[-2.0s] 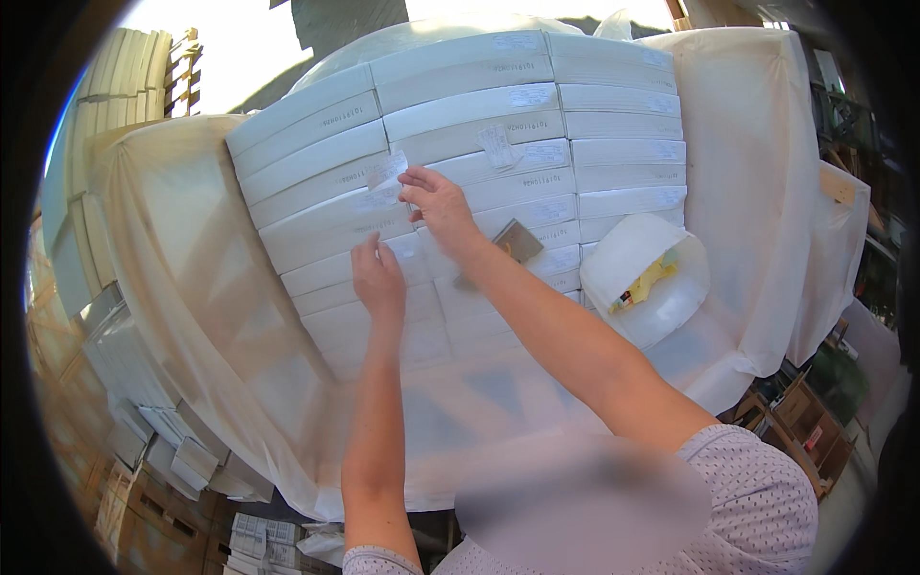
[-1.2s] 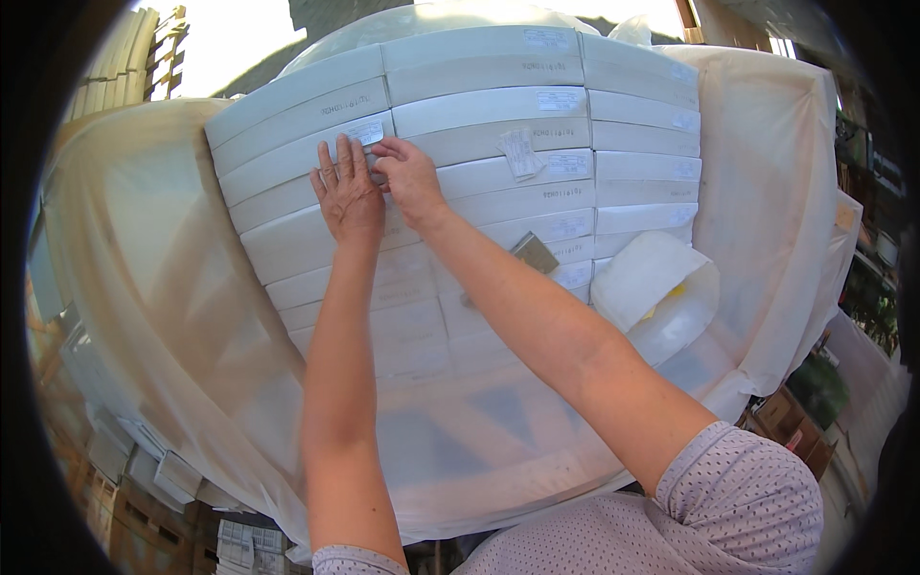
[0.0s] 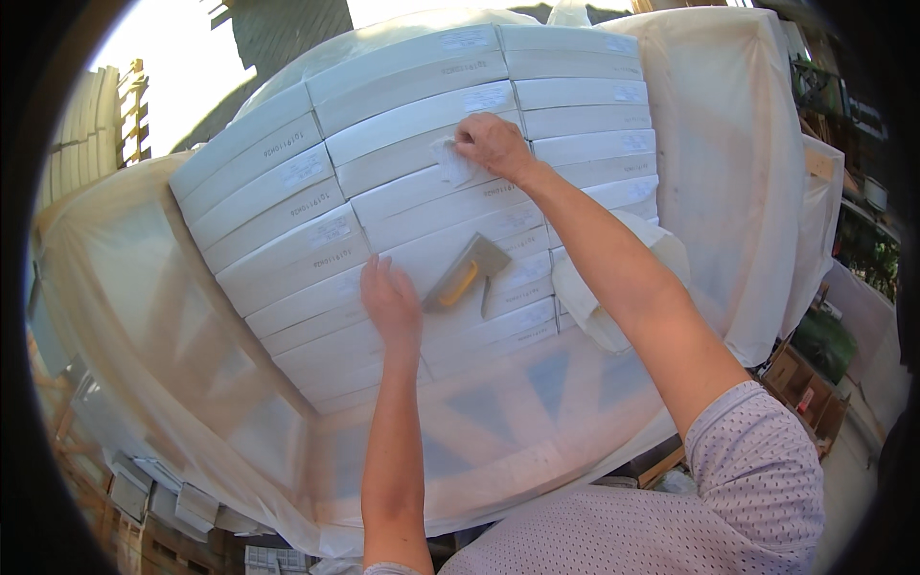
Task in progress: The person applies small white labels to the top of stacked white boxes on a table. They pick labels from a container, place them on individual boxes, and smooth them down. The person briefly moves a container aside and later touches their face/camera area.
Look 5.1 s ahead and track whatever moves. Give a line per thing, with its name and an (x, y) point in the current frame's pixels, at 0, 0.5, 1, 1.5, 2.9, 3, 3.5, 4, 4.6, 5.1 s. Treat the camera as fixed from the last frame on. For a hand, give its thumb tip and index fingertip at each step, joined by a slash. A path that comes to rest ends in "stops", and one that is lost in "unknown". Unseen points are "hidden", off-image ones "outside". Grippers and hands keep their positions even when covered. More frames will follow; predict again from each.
small white label: hidden (460, 159) (482, 305) (475, 326) (477, 323) (476, 325) (478, 322) (486, 307) (408, 286) (364, 233)
left hand: (398, 272)/(386, 259) (422, 250)/(410, 235) (473, 290)/(481, 298) (472, 310)/(476, 318) (475, 324)/(479, 329) (471, 322)/(478, 326) (470, 322)/(475, 319) (470, 298)/(472, 294) (392, 262)/(400, 261) (378, 245)/(386, 248)
right hand: (460, 145)/(463, 140) (474, 168)/(470, 167) (493, 279)/(482, 284) (489, 307)/(482, 310) (486, 317)/(488, 321) (487, 314)/(485, 315) (485, 312)/(485, 311) (483, 295)/(482, 297) (408, 257)/(412, 260) (392, 241)/(394, 241)

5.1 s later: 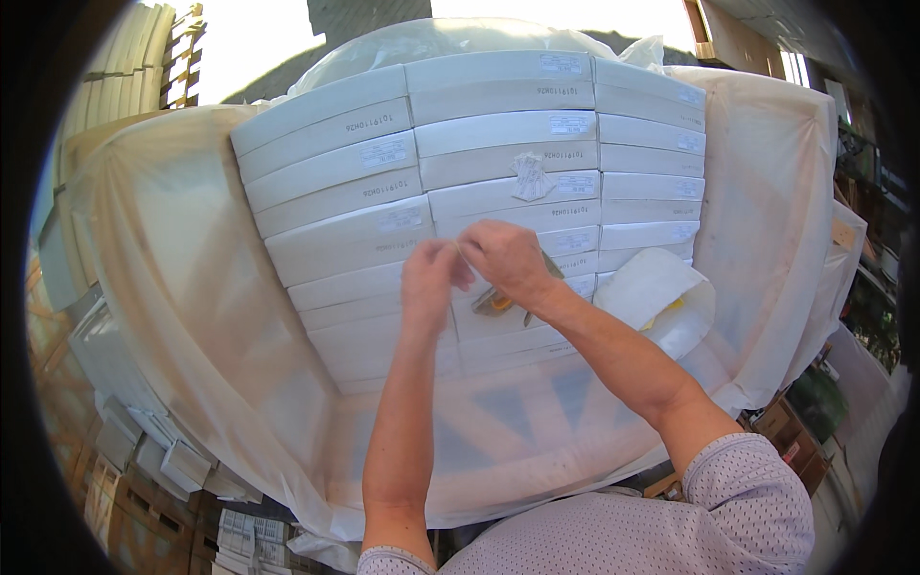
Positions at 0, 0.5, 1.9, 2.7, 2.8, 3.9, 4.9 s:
small white label: (456, 233) (422, 177) (374, 87) (383, 86) (383, 86) (383, 86) hidden
yellow label backing paper: hidden (395, 200) (382, 137) (613, 344) (621, 340) hidden hidden
metal staple gun with yellow grip: (513, 289) (513, 289) (513, 289) (513, 289) (513, 289) (513, 191) (518, 205)
translucent plastic container with yellow scraps: (655, 305) (655, 305) (655, 305) (655, 305) (655, 305) (655, 316) (670, 330)
left hand: (452, 243)/(457, 247) (379, 214)/(390, 216) (368, 120)/(368, 111) (604, 352)/(603, 355) (602, 348)/(601, 351) (498, 208)/(486, 209) (535, 404)/(523, 398)
right hand: (469, 243)/(469, 242) (448, 173)/(443, 182) (386, 105)/(380, 84) (619, 350)/(611, 347) (626, 345)/(620, 343) (683, 335)/(687, 328) (646, 345)/(646, 339)

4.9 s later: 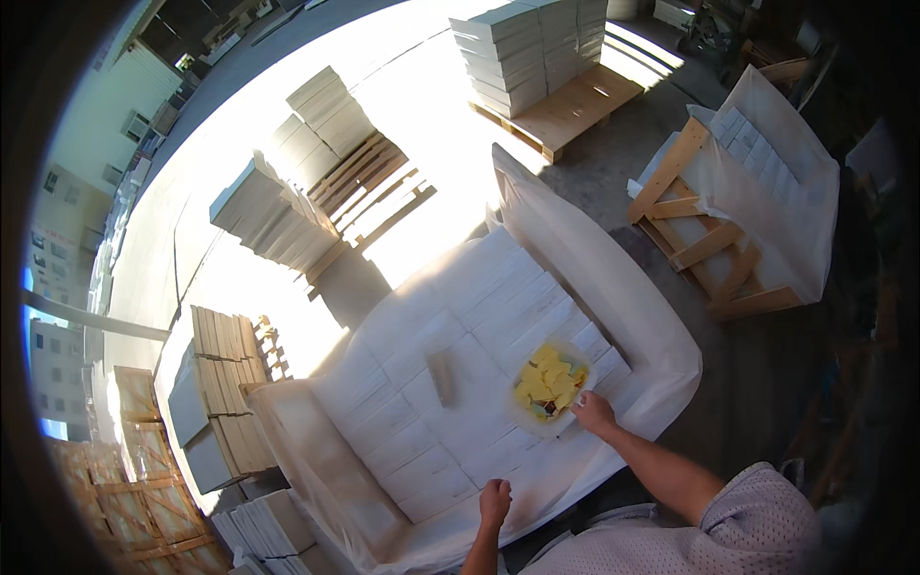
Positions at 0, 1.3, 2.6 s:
translucent plastic container with yellow scraps: (551, 385) (615, 423) hidden
left hand: (506, 482)/(505, 483) (655, 516)/(650, 511) (798, 340)/(790, 340)
right hand: (576, 406)/(584, 401) (686, 519)/(679, 502) (867, 359)/(861, 354)

